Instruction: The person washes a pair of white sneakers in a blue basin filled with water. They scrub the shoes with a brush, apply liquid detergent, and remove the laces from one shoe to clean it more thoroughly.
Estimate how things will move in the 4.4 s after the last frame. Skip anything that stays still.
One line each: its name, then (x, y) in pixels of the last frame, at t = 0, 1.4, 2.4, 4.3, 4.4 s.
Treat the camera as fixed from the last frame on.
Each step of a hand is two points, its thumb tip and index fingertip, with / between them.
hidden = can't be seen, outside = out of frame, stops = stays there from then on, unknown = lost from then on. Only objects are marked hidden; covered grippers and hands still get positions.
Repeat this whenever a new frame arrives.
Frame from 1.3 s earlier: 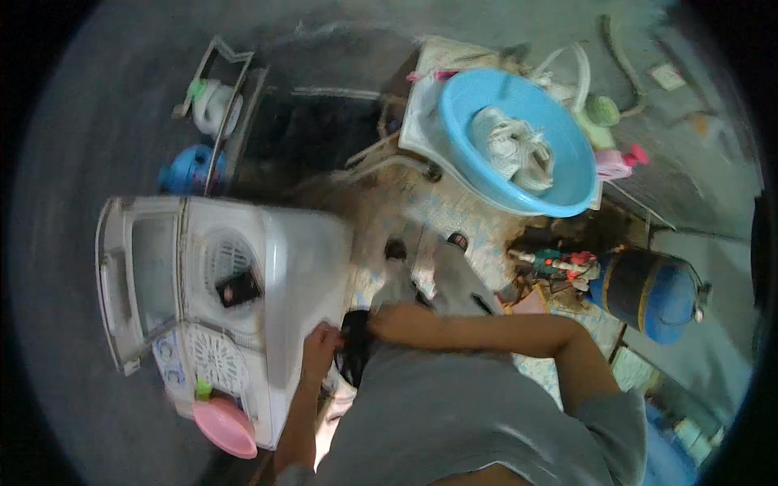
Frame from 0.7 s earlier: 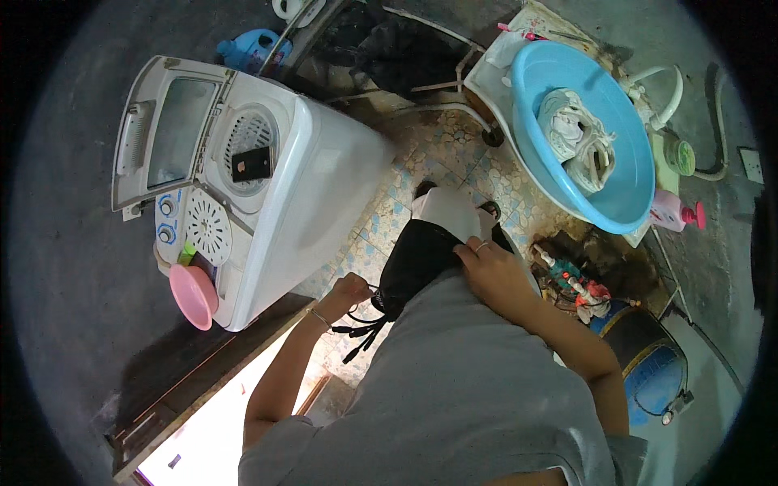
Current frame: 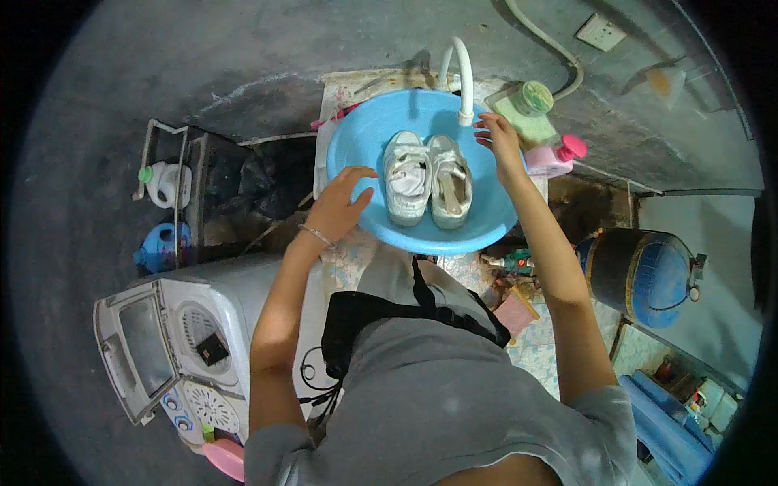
left hand: (368, 190)/(373, 175) (379, 157)/(387, 157) (404, 175)/(408, 169) (410, 202)/(408, 181) (410, 202)/(407, 181)
right hand: (489, 115)/(480, 116) (454, 86)/(447, 91) (464, 150)/(456, 149) (468, 189)/(464, 175) (468, 190)/(463, 176)

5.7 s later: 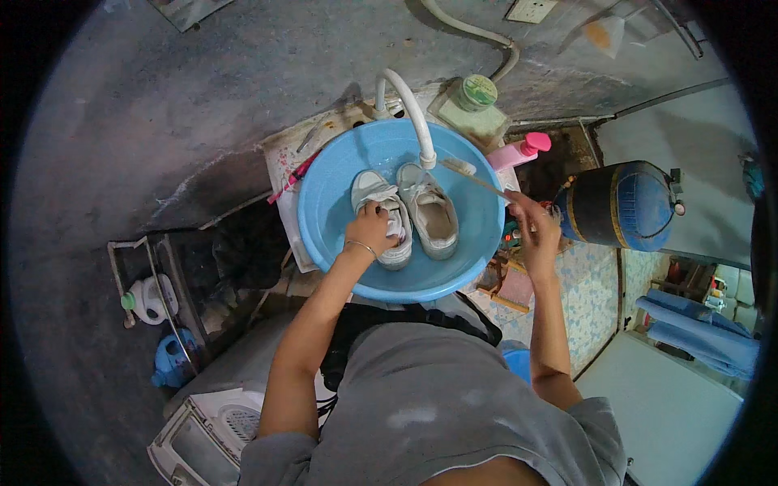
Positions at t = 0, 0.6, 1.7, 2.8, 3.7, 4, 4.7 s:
long-handled scrub brush: (480, 182) (457, 201) (448, 201) stops
crumpled white socks: (393, 222) (391, 224) (391, 220) (373, 198) (330, 195) (330, 198) (358, 234)
left hand: (393, 238)/(383, 218) (392, 238)/(381, 215) (390, 234)/(380, 215) (340, 180)/(351, 176) (295, 187)/(310, 180) (299, 186)/(313, 179) (372, 231)/(354, 201)
right hand: (514, 208)/(511, 195) (468, 235)/(468, 223) (446, 213)/(447, 208) (419, 199)/(416, 188) (388, 238)/(386, 230) (393, 230)/(394, 208) (368, 228)/(363, 214)

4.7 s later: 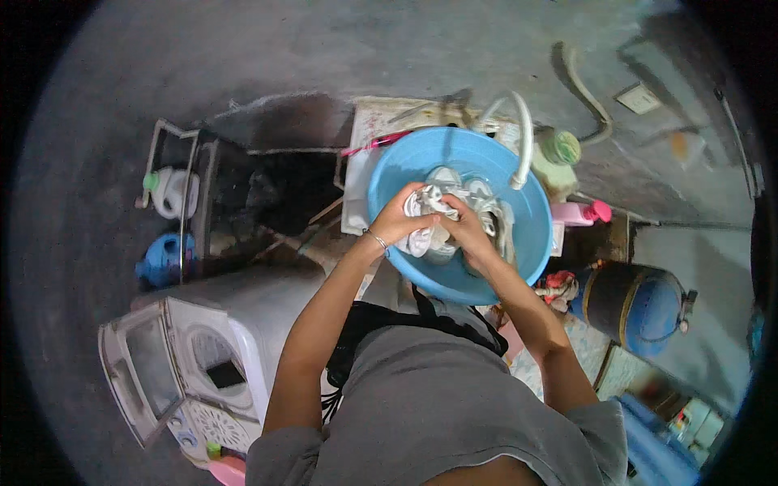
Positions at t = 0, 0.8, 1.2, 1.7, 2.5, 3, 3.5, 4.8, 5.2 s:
crumpled white socks: (424, 217) (300, 305) (248, 340) (227, 345) (287, 445) (284, 460) (273, 435) (228, 421) (228, 453)
black smartphone: (225, 374) (225, 374) (225, 374) (225, 374) (225, 374) (221, 375) (208, 436) (205, 428) (205, 428)
washing machine lid with window: (142, 368) (142, 368) (142, 368) (142, 368) (142, 368) (142, 368) (142, 368) (143, 358) (211, 358)
left hand: (437, 220)/(430, 188) (311, 305)/(287, 281) (259, 356)/(240, 348) (238, 346)/(221, 346) (296, 444)/(283, 454) (293, 457)/(282, 464) (285, 436)/(271, 433) (248, 424)/(234, 424) (242, 449)/(233, 458)
right hand: (433, 217)/(433, 203) (317, 317)/(285, 280) (278, 342)/(247, 320) (301, 298)/(281, 275) (260, 380)/(234, 370) (240, 366)/(206, 361) (219, 423)/(195, 432) (117, 391)/(112, 373) (231, 392)/(218, 379)

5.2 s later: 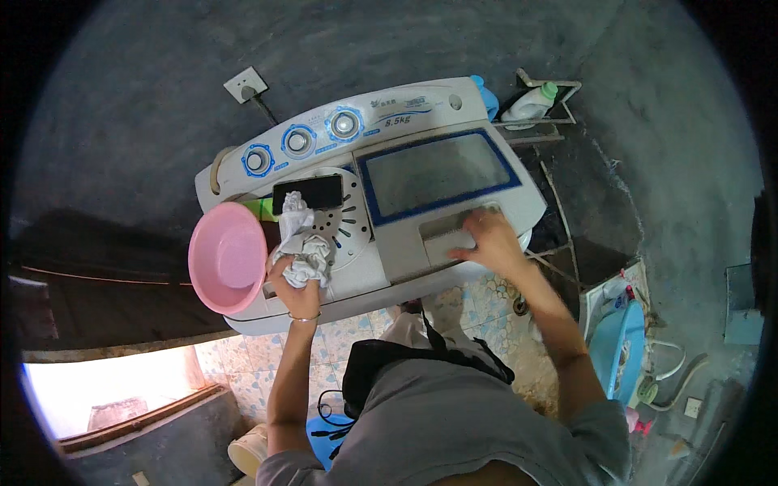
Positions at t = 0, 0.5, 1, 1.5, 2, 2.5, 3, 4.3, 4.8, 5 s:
white sneaker: (617, 351) (617, 351) (617, 351) (617, 351) (605, 344) (608, 336) (601, 336) stops
crumpled white socks: (301, 247) (436, 201) (435, 194) stops
washing machine lid with window: (444, 198) (518, 196) stops
left hand: (318, 267)/(292, 256) (444, 234)/(441, 190) (601, 330)/(622, 310) (611, 360)/(620, 355) (584, 357)/(585, 346) (595, 350)/(591, 334) (599, 348)/(590, 338) (601, 358)/(595, 350) (608, 356)/(597, 352) (609, 353)/(598, 350)
right hand: (455, 246)/(469, 225) (481, 272)/(486, 254) (616, 373)/(621, 367) (609, 404)/(611, 401) (584, 387)/(593, 380) (589, 371)/(590, 370) (590, 361)/(595, 361) (606, 366)/(601, 361) (607, 369)/(604, 366) (607, 376)/(603, 371)

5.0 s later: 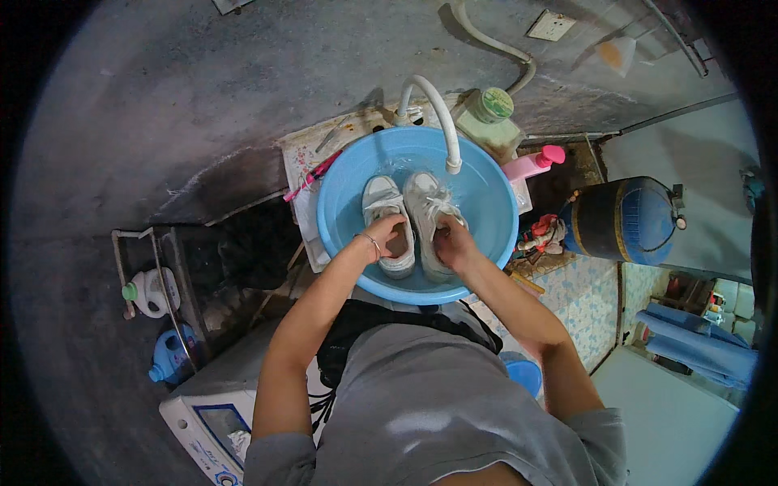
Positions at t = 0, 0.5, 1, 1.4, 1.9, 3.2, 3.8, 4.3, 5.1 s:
white sneaker: (433, 220) (443, 205) (458, 204) (432, 210) (433, 201) stops
white detergent jug with green cap: (152, 293) (152, 293) (152, 293) (152, 293) (152, 293) (152, 293) (158, 295) (138, 308) (289, 265)
left hand: (406, 216)/(404, 216) (403, 211)/(405, 216) (402, 208)/(406, 214) (399, 209)/(404, 213) (377, 219)/(387, 211) (161, 314)/(158, 314) (165, 308)/(159, 316) (133, 328)/(129, 329) (288, 283)/(274, 282)
right hand: (441, 217)/(434, 218) (469, 207)/(451, 196) (482, 197)/(453, 193) (453, 203)/(436, 202) (442, 195)/(437, 196) (468, 183)/(465, 178) (436, 195)/(441, 189) (428, 206)/(428, 202) (463, 219)/(455, 216)

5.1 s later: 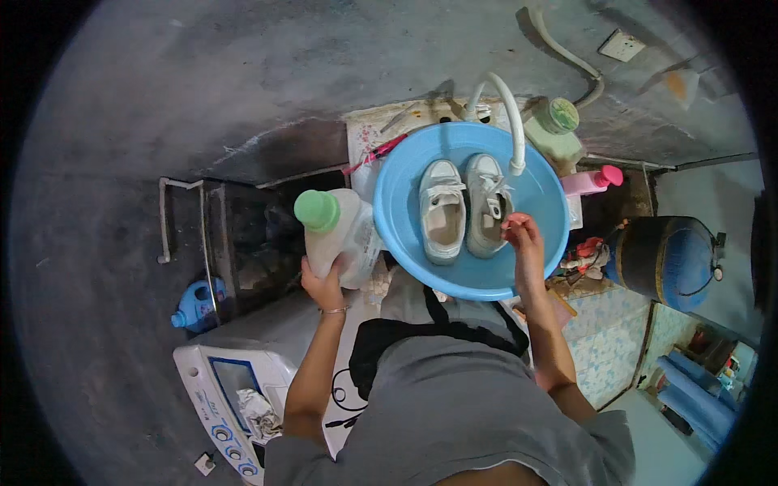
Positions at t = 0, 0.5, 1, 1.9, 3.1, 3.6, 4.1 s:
white sneaker: (442, 210) (442, 210) (442, 210) (442, 210) (496, 196) (512, 202) (465, 227)
white detergent jug with green cap: (337, 236) (358, 240) (360, 237) (358, 235) stops
left hand: (332, 254)/(318, 250) (382, 286)/(371, 289) (383, 291)/(371, 294) (386, 293)/(373, 294) (390, 298)/(380, 295) stops
right hand: (516, 221)/(509, 217) (496, 228)/(496, 224) (514, 227)/(515, 213) (470, 254)/(480, 240) (511, 194)/(495, 194) (523, 194)/(504, 193) (496, 233)/(495, 234)

